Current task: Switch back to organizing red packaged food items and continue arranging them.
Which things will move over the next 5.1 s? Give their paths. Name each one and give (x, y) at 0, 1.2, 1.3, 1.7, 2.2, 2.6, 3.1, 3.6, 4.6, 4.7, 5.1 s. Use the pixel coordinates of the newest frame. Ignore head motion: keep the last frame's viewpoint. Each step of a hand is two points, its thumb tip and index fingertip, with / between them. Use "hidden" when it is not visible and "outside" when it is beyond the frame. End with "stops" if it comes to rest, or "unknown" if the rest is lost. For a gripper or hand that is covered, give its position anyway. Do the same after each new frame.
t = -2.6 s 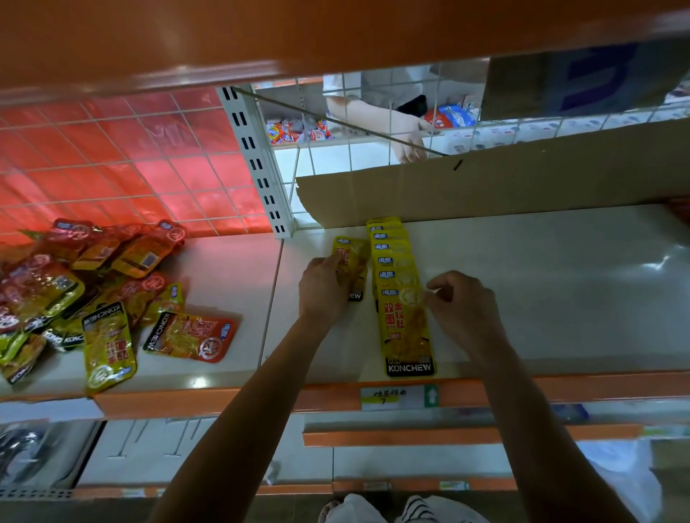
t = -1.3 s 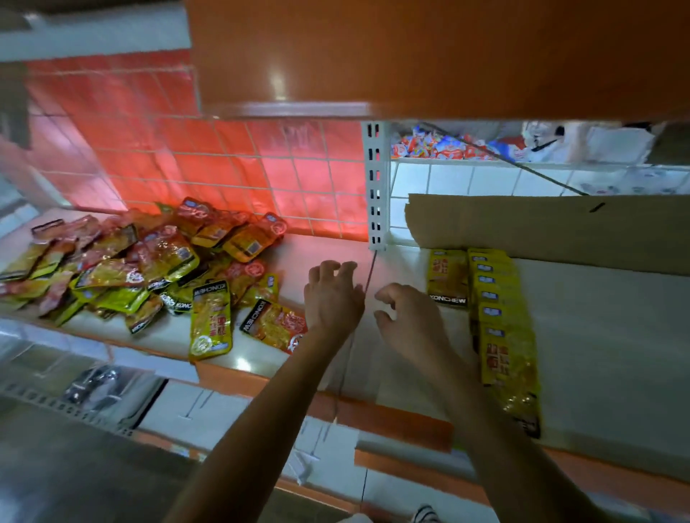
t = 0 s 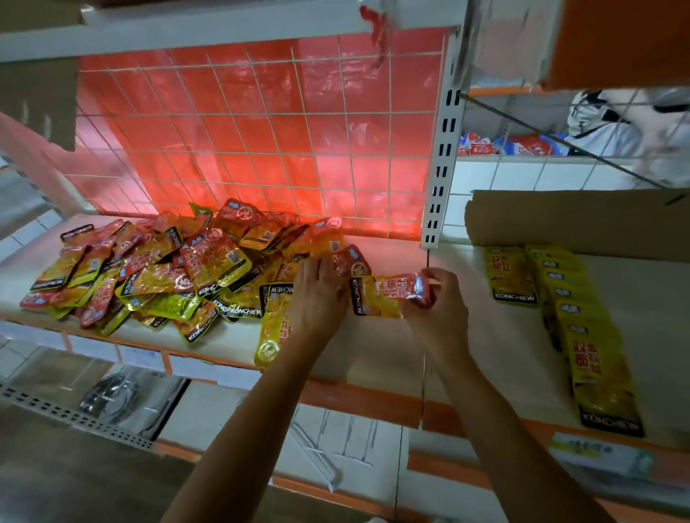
red snack packet: (388, 294) outside outside outside outside outside outside outside outside outside outside
red snack packet: (345, 266) outside outside outside outside outside hidden hidden hidden hidden hidden
left hand: (344, 288)/(327, 255) outside outside outside outside outside outside outside outside outside outside
right hand: (402, 300)/(419, 269) outside outside outside outside outside outside outside outside outside outside

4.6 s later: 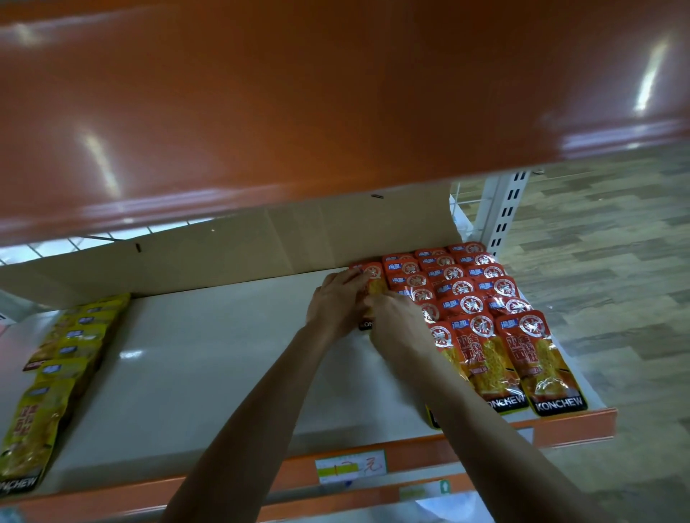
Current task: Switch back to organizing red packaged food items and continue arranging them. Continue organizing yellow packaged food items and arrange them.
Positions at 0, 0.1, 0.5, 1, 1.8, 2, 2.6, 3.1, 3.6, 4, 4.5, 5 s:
red snack packet: outside outside outside outside outside outside outside outside (10, 361) (87, 345) (125, 356) (120, 357)
yellow snack packet: hidden hidden hidden hidden outside outside outside outside outside outside (20, 351) (32, 357)
left hand: (370, 300)/(368, 266) (372, 303)/(368, 267) (368, 289)/(367, 269) (354, 286)/(347, 262) (18, 370)/(12, 337) outside outside outside outside outside (22, 363)/(29, 347) (37, 356)/(33, 343)
right hand: (380, 312)/(364, 303) (370, 317)/(360, 310) (364, 324)/(361, 325) (350, 317)/(348, 305) (23, 393)/(32, 369) outside outside outside outside (34, 351)/(64, 316) (81, 353)/(117, 317) (83, 351)/(116, 316)

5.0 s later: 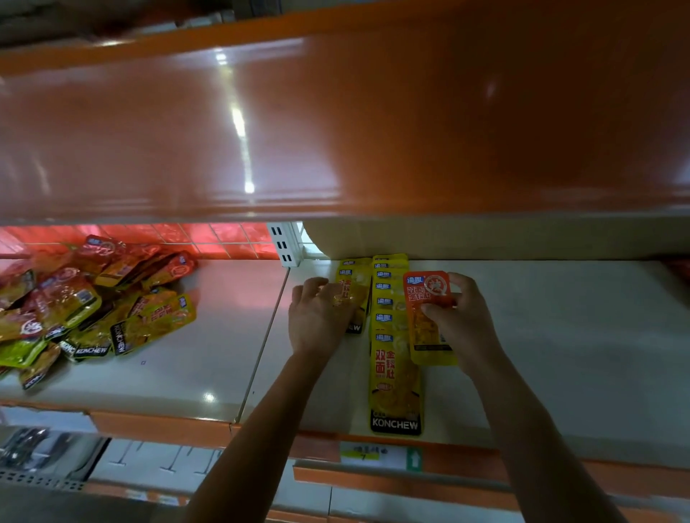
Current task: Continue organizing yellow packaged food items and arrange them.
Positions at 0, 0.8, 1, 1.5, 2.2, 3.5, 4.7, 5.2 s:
red snack packet: (430, 317) (430, 307) (436, 291) (587, 275) outside outside hidden hidden
yellow snack packet: (154, 320) (154, 320) (154, 320) (154, 320) (154, 320) (154, 320) (154, 320) (187, 306)
left hand: (351, 302)/(338, 288) (360, 286)/(358, 272) (375, 275)/(377, 270) (567, 292)/(572, 275) outside outside/(680, 296) (170, 314)/(166, 300) (129, 318)/(114, 317)
right hand: (420, 305)/(440, 276) (424, 305)/(430, 283) (436, 300)/(438, 284) (584, 284)/(595, 274) outside outside (197, 329)/(195, 311) (149, 326)/(155, 314)

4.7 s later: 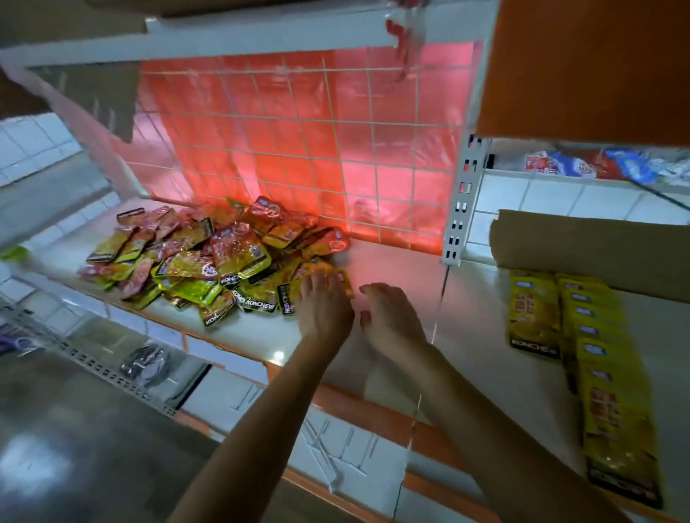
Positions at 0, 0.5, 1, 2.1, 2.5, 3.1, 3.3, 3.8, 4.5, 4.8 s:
yellow snack packet: hidden (273, 279) (309, 281) (527, 328) (528, 332) (526, 333) (526, 339) (530, 321) (536, 297) (536, 297)
yellow snack packet: (313, 287) (342, 282) (368, 292) (629, 309) (624, 315) (617, 315) (599, 312) (544, 337) (553, 347) (557, 347)
left hand: (338, 287)/(331, 272) (295, 282)/(279, 278) (320, 291)/(297, 276) (523, 315)/(520, 311) (524, 312)/(518, 311) (522, 310)/(511, 308) (531, 293)/(528, 296) (515, 321)/(511, 318) (525, 326)/(510, 324) (527, 325)/(508, 322)
right hand: (365, 309)/(361, 290) (313, 294)/(316, 283) (374, 304)/(395, 285) (634, 328)/(625, 318) (630, 336)/(622, 326) (616, 332)/(611, 322) (594, 330)/(592, 323) (609, 324)/(600, 307) (598, 324)/(591, 309) (587, 323)/(581, 311)

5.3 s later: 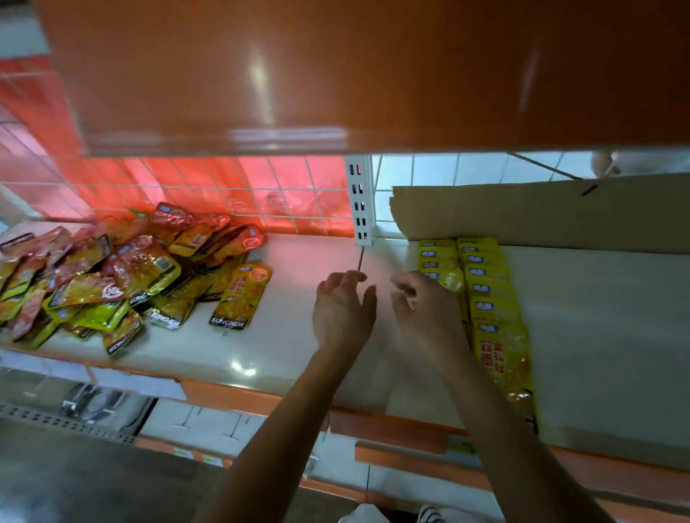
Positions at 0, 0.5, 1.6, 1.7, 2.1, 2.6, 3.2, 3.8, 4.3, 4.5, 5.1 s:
yellow snack packet: (240, 295) (241, 293) (249, 302) (268, 299) (368, 287) (443, 330) (440, 329) (440, 292) stops
yellow snack packet: hidden hidden (283, 282) (301, 283) (408, 281) (497, 297) (489, 308) (440, 347) stops
left hand: (370, 285)/(362, 275) (234, 295)/(221, 289) (255, 290)/(230, 292) (263, 285)/(255, 290) (354, 287)/(353, 281) (426, 324)/(430, 320) (419, 304)/(414, 302) (428, 330)/(427, 325) (430, 328)/(413, 309) (431, 333)/(417, 317) (416, 321)/(403, 311)
right hand: (396, 293)/(390, 278) (268, 312)/(260, 299) (279, 296)/(301, 282) (299, 288)/(315, 280) (419, 267)/(414, 276) (516, 295)/(512, 284) (508, 307)/(511, 283) (493, 311)/(483, 298) (491, 315)/(479, 305) (488, 318)/(476, 304) (455, 318)/(445, 305)

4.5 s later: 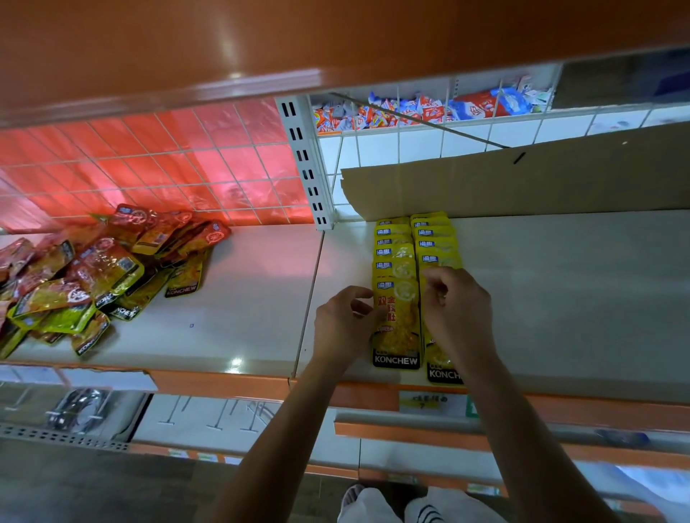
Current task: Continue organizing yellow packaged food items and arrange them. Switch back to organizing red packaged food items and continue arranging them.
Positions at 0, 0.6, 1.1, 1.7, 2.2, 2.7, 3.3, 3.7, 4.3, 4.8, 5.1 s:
red snack packet: hidden hidden hidden (166, 231) (168, 214) (240, 242) (510, 319) (670, 332) outside outside outside
red snack packet: (202, 240) (202, 240) (202, 240) (193, 234) (201, 238) (296, 245) (547, 336) outside outside outside outside
left hand: (384, 303)/(371, 290) (368, 294)/(358, 286) (236, 286)/(227, 264) (174, 239)/(155, 227) (145, 225)/(152, 240) (244, 258)/(249, 247) (504, 315)/(517, 315) (653, 328)/(663, 331) outside outside outside
right hand: (431, 283)/(421, 272) (401, 286)/(393, 275) (241, 292)/(244, 274) (180, 245)/(182, 245) (169, 228)/(186, 231) (267, 248)/(287, 237) (545, 318)/(514, 324) outside outside outside outside

